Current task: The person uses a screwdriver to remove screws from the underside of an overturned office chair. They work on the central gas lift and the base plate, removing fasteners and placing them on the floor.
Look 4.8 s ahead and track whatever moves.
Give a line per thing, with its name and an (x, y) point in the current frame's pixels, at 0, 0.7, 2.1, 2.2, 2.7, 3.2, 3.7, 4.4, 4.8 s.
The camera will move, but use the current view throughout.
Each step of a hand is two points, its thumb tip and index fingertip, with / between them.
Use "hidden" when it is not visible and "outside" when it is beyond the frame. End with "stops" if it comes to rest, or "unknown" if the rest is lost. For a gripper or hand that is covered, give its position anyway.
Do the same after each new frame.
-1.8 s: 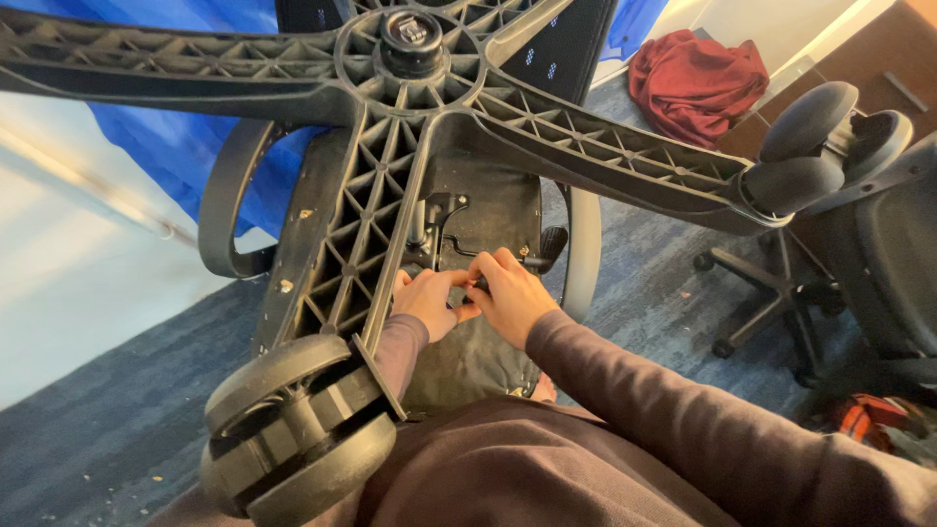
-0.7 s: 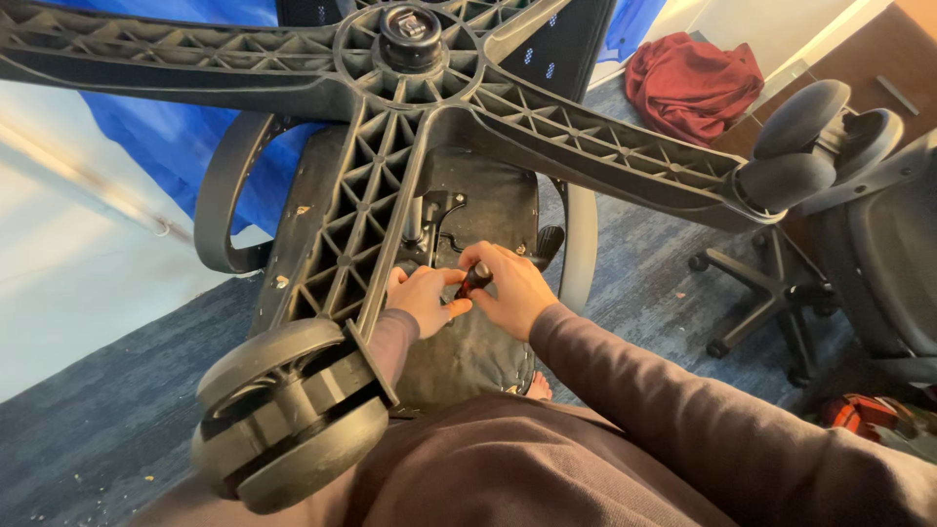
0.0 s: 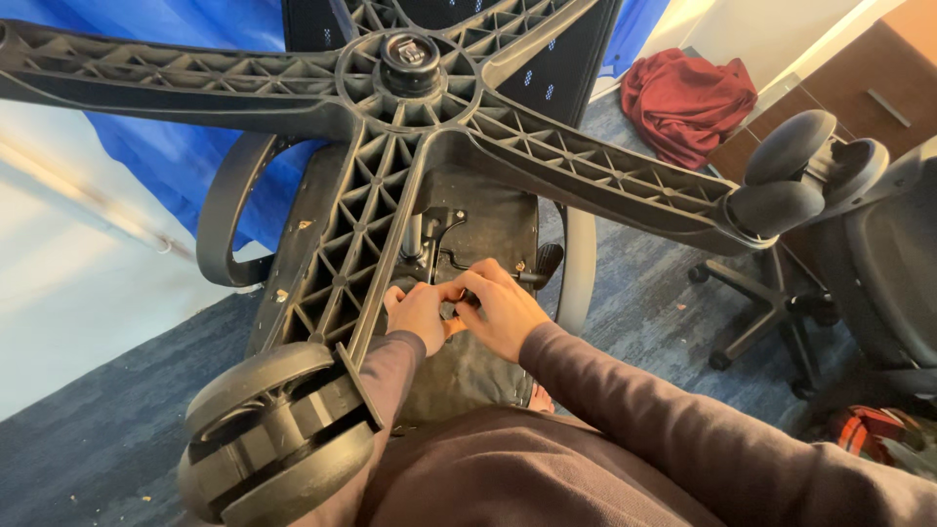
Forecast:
right hand: (463, 309)/(458, 295) (471, 301)/(478, 287) (465, 315)/(469, 291) (466, 320)/(464, 289) (466, 324)/(448, 299) (466, 320)/(458, 298) (483, 312)/(478, 290) (481, 313)/(473, 289) (467, 314)/(455, 288)

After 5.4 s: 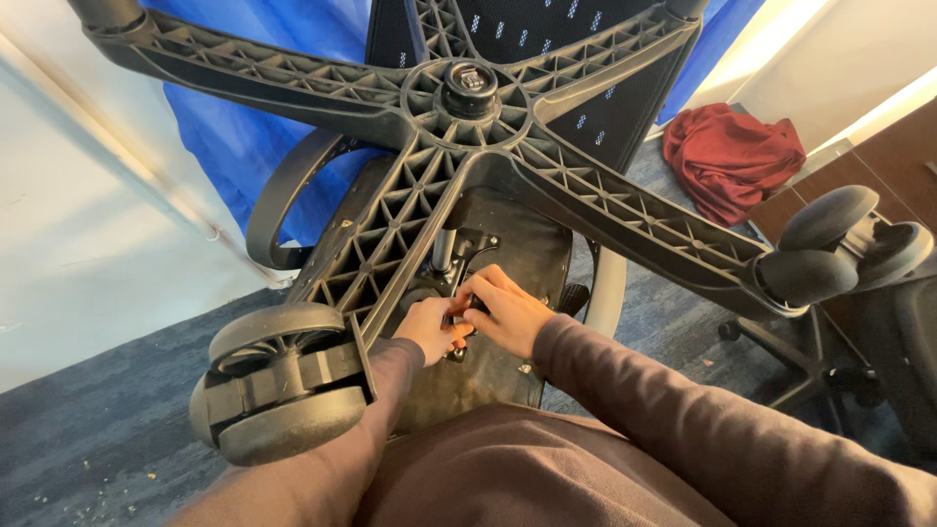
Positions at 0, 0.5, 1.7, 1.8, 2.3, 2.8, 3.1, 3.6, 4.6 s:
red and black screwdriver: (468, 307) (471, 314) (477, 305) (474, 308) (468, 311) (472, 308) (475, 321) (505, 312) (527, 331)
small metal screw: (457, 351) hidden hidden hidden hidden hidden (449, 341) (456, 338) (507, 276)
left hand: (470, 324)/(473, 310) (473, 335)/(467, 310) (477, 333)/(478, 306) (477, 329)/(477, 308) (467, 332)/(469, 306) (465, 333)/(469, 306) (441, 359)/(453, 331) (450, 367)/(463, 342) (425, 405)/(438, 391)
right hand: (469, 318)/(463, 301) (467, 326)/(462, 296) (476, 319)/(471, 286) (472, 323)/(465, 292) (464, 325)/(455, 300) (468, 323)/(466, 294) (498, 327)/(473, 303) (519, 312)/(518, 300) (523, 336)/(522, 325)

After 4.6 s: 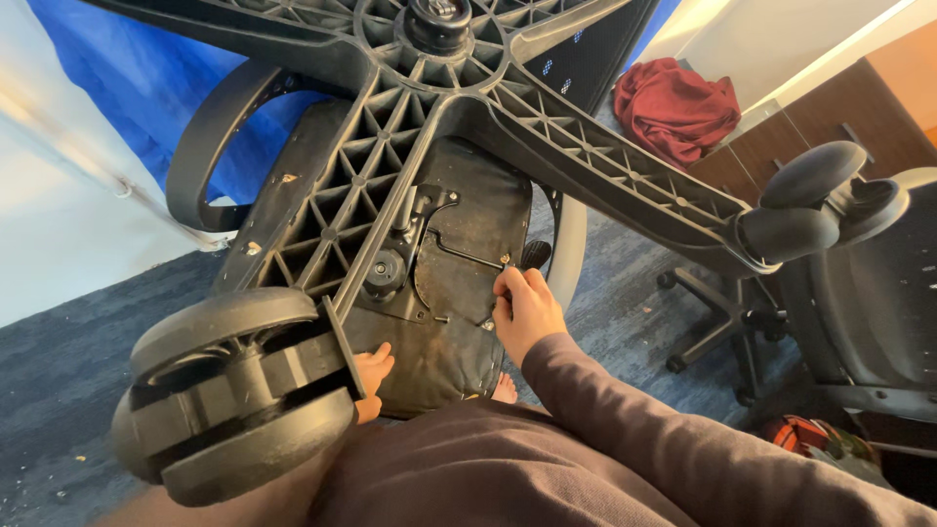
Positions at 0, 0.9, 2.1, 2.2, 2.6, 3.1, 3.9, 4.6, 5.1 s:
black office chair: (414, 187) (375, 183) (400, 188) stops
red and black screwdriver: (505, 297) hidden (428, 304) (437, 292) (437, 289) (433, 289) (434, 292) stops
left hand: (393, 375)/(405, 360) (433, 366)/(446, 355) (400, 325)/(415, 301) (404, 313)/(422, 292) (431, 309)/(433, 285) (439, 309)/(435, 286) (441, 311)/(436, 282) (434, 319)/(432, 289) (441, 316)/(439, 281)
right hand: (501, 302)/(500, 291) (477, 304)/(483, 290) (438, 311)/(426, 290) (437, 304)/(432, 282) (435, 301)/(425, 276) (436, 302)/(429, 275) (436, 306)/(429, 275) (430, 311)/(427, 287) (436, 310)/(433, 278)

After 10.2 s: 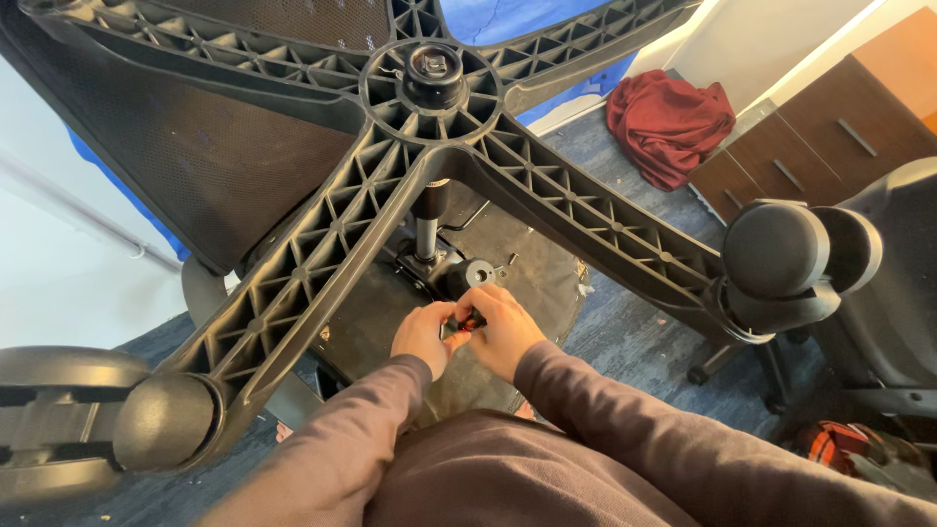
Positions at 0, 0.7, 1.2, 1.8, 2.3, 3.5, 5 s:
red and black screwdriver: (466, 324) (465, 323) (462, 325) (476, 322) (467, 325) (498, 355) (490, 348)
left hand: (470, 335)/(462, 312) (472, 343)/(465, 314) (470, 341)/(463, 327) (431, 363)/(438, 331) (434, 368)/(442, 333) (441, 356)/(442, 344) (435, 339)/(438, 337)
right hand: (474, 330)/(461, 312) (469, 332)/(463, 303) (471, 337)/(454, 316) (480, 323)/(485, 301) (485, 327)/(467, 308) (509, 357)/(503, 344) (500, 346)/(505, 332)

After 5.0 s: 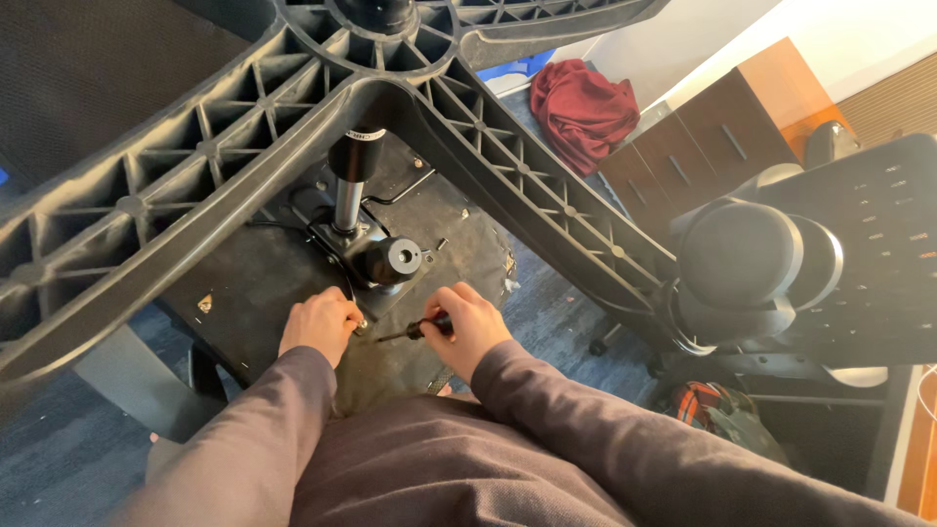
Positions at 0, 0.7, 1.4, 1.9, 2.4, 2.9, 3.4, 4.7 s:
left hand: (355, 318)/(359, 317) (363, 330)/(363, 323) (373, 338)/(371, 330) (370, 336)/(361, 326) (367, 331)/(368, 314) (371, 329)/(363, 313) (376, 326)/(362, 313) (312, 342)/(309, 340)

